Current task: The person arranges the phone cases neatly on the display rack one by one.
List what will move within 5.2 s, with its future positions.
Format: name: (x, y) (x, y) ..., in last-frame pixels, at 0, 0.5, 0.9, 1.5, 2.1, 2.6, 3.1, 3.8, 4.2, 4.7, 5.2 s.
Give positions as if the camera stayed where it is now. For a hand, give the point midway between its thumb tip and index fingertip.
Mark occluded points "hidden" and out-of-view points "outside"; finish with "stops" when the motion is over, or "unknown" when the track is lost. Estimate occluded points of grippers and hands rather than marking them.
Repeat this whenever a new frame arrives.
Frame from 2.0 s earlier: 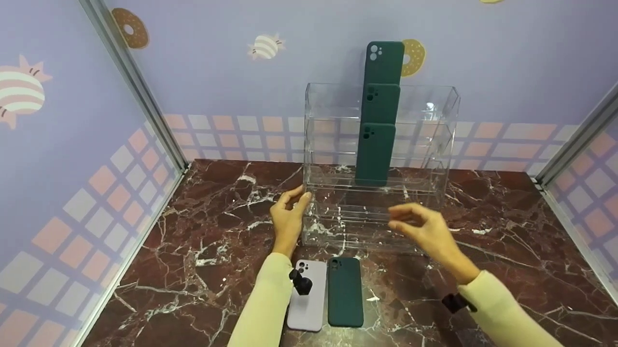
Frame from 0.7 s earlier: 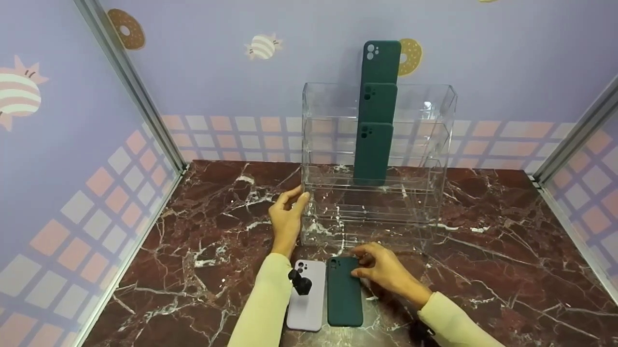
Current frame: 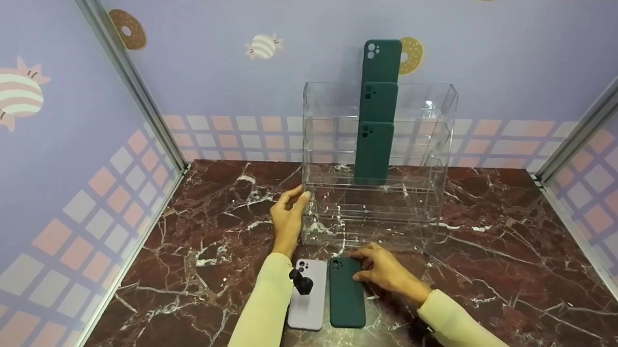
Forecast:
dark green phone case: (347, 292) (346, 294) (350, 296) (359, 280) (364, 261) (372, 222) (376, 192) (372, 180) (371, 183) stops
right hand: (348, 263) (351, 266) (354, 267) (362, 247) (368, 231) (382, 197) (388, 168) (383, 156) (382, 159) stops

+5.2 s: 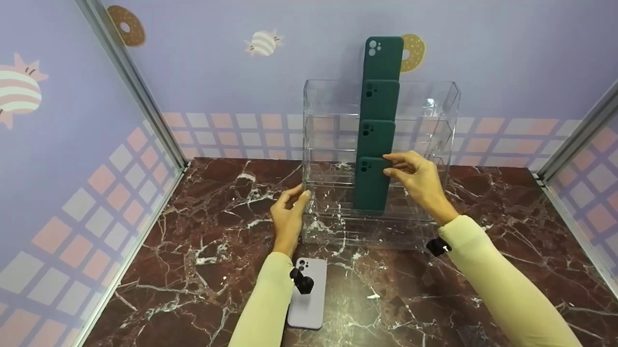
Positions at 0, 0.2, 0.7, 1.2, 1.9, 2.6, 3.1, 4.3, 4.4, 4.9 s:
pale lavender phone case: (307, 294) (307, 294) (307, 294) (307, 294) (307, 294) (307, 294) (308, 294) (317, 295) (318, 293) (330, 277)
right hand: (382, 161) (379, 161) (386, 157) (375, 183) (341, 239) (322, 258) (314, 262) (324, 266) (325, 264) (337, 248)

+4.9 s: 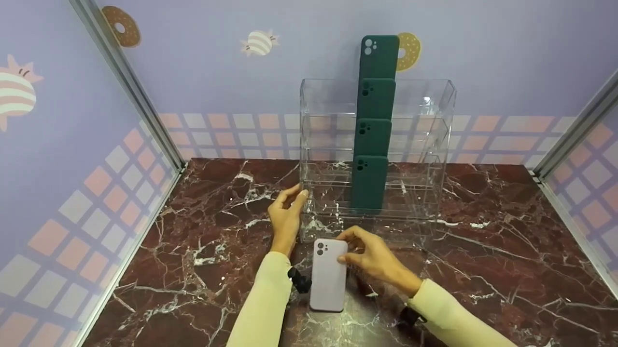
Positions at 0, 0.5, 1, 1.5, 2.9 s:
pale lavender phone case: (328, 276) (346, 250) (366, 214) (370, 211) (367, 217)
right hand: (335, 247) (352, 227) (376, 194) (378, 191) (374, 195)

